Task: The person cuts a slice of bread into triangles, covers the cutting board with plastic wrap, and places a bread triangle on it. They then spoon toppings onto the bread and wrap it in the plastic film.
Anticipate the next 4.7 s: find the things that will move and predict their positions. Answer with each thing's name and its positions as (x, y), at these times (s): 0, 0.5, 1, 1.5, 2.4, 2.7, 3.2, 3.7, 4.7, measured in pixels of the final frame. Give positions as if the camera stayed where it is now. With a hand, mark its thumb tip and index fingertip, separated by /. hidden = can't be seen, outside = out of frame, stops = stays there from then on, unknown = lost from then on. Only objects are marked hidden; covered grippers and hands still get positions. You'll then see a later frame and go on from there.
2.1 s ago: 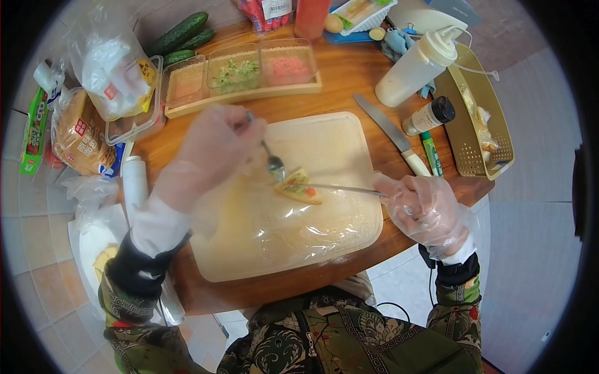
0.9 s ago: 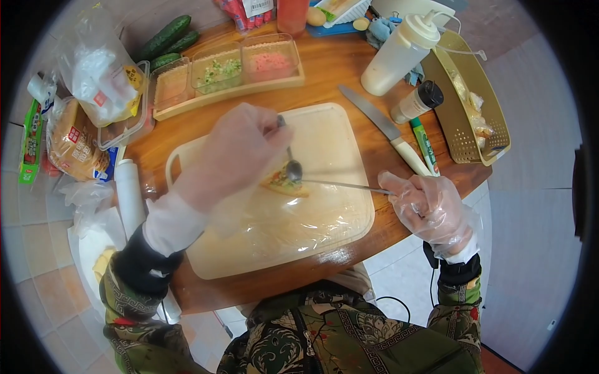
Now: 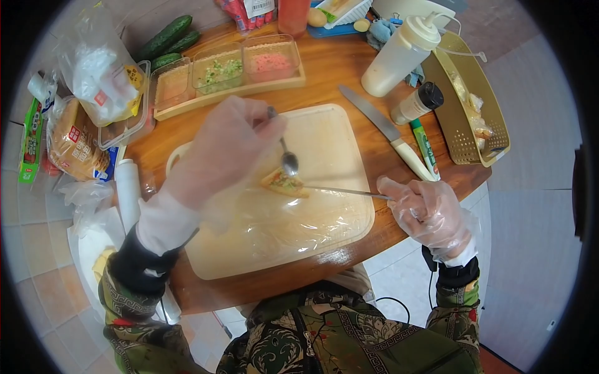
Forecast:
small metal spoon: (286, 153) (284, 154) (282, 155) (279, 159) (275, 156) (273, 155) (281, 156) (278, 155) (275, 154)
steel table knife: (351, 192) (350, 193) (352, 184) (351, 180) (351, 176) (352, 174) (344, 181) (342, 182) (348, 186)
right hand: (397, 203)/(404, 208) (396, 207)/(404, 211) (395, 198)/(405, 203) (398, 197)/(399, 196) (404, 192)/(389, 173) (405, 191)/(391, 172) (397, 194)/(386, 180) (397, 195)/(389, 184) (395, 199)/(405, 203)

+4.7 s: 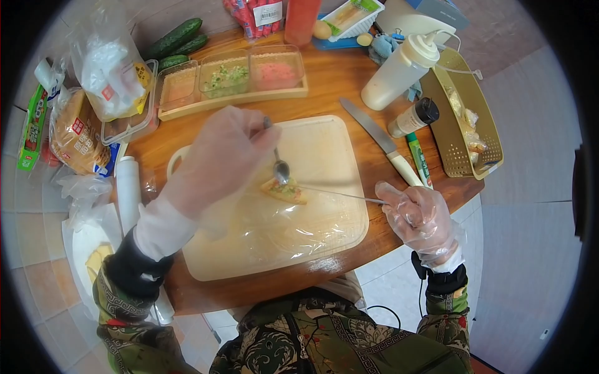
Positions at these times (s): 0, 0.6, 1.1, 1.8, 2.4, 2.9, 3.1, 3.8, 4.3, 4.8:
small metal spoon: (278, 161) (276, 159) (256, 110) (279, 49) (282, 53) (270, 52) (269, 55) (270, 58) (271, 66) (273, 154)
steel table knife: (344, 194) (345, 194) (345, 177) (340, 139) (336, 137) (337, 136) (337, 135) (339, 137) (352, 146) (343, 186)
left hand: (278, 133)/(262, 151) (272, 132)/(260, 150) (243, 76)/(235, 97) (273, 40)/(263, 43) (280, 48)/(280, 52) (269, 48)/(267, 56) (268, 46)/(263, 56) (263, 40)/(259, 53) (257, 43)/(253, 54) (266, 128)/(256, 143)
right hand: (389, 209)/(398, 212) (390, 207)/(392, 207) (392, 192)/(398, 192) (390, 156)/(391, 152) (390, 151)/(389, 146) (390, 148)/(389, 144) (388, 147)/(390, 146) (389, 148)/(388, 148) (400, 169)/(406, 160) (392, 202)/(394, 193)

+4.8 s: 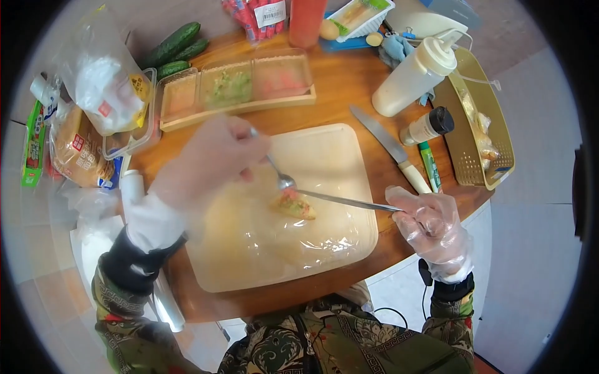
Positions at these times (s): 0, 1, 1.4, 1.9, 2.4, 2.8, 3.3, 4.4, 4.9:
steel table knife: (353, 203) (351, 207) (352, 207) (344, 213) (350, 202) stops
left hand: (271, 145)/(261, 160) (281, 152)/(271, 160) (280, 150)/(271, 160) (275, 148)/(265, 163) (279, 149)/(268, 165) (282, 146)/(273, 160) (279, 143)/(270, 157) (280, 140)/(271, 155) (280, 139)/(271, 151)
right hand: (402, 220)/(404, 212) (393, 224)/(399, 223) (396, 226)/(400, 224) (390, 229)/(397, 227) (395, 218)/(391, 206) (391, 221)/(395, 218) stops

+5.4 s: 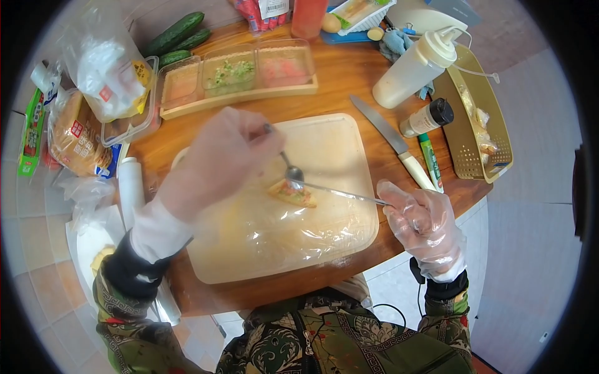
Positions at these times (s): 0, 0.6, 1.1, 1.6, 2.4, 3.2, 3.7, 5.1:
small metal spoon: (288, 165) (284, 161) (265, 48) (287, 57) (273, 56) (268, 167) (270, 167) (263, 167)
steel table knife: (350, 195) (350, 201) (347, 183) (337, 165) (353, 176) (340, 198) stops
left hand: (280, 142)/(272, 152) (276, 133)/(269, 147) (260, 23)/(253, 35) (287, 38)/(277, 50) (259, 38)/(257, 47) (258, 141)/(248, 161) (259, 141)/(251, 158) (256, 142)/(245, 158)
right hand: (393, 214)/(398, 212) (395, 215)/(401, 217) (395, 195)/(409, 197) (391, 180)/(404, 177) (401, 189)/(415, 197) (387, 214)/(392, 214) stops

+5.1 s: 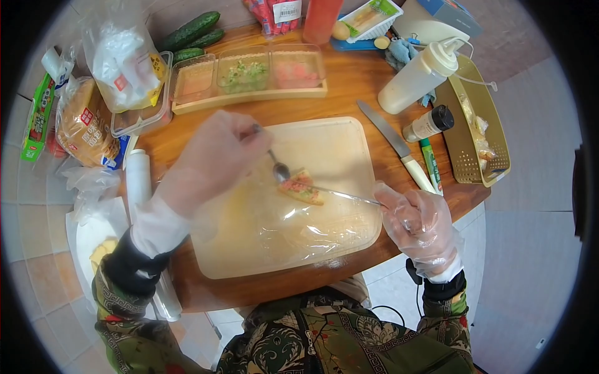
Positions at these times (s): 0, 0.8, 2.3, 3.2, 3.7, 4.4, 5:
small metal spoon: (276, 163) (279, 162) (275, 160) (267, 164) (268, 165) (268, 159) (276, 127)
steel table knife: (345, 195) (346, 197) (346, 198) (345, 197) (344, 201) (351, 197) (358, 176)
left hand: (270, 139)/(258, 154) (273, 139)/(262, 152) (270, 136)/(260, 151) (259, 139)/(250, 154) (259, 139)/(251, 155) (259, 133)/(250, 148) (266, 104)/(255, 117)
right hand: (389, 210)/(395, 215) (391, 214)/(393, 215) (389, 212)/(393, 215) (390, 212)/(393, 216) (387, 213)/(398, 223) (392, 215)/(401, 221) (406, 202)/(413, 198)

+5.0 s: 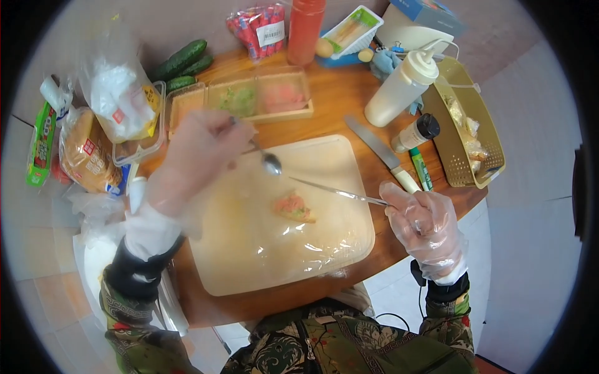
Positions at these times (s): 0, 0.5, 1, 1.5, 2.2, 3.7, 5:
small metal spoon: (263, 154) (276, 80) (280, 91) (277, 83) (295, 170) (301, 192) (299, 188)
steel table knife: (344, 194) (348, 157) (348, 151) (351, 151) (364, 201) (355, 217) (353, 217)
left hand: (252, 133)/(244, 145) (272, 58)/(263, 72) (280, 70)/(271, 82) (270, 62)/(264, 75) (287, 145)/(278, 157) (295, 171)/(289, 176) (295, 168)/(286, 174)
right hand: (393, 214)/(399, 211) (393, 182)/(389, 165) (390, 169)/(385, 154) (390, 171)/(388, 163) (415, 214)/(415, 216) (400, 229)/(398, 223) (397, 229)/(395, 222)

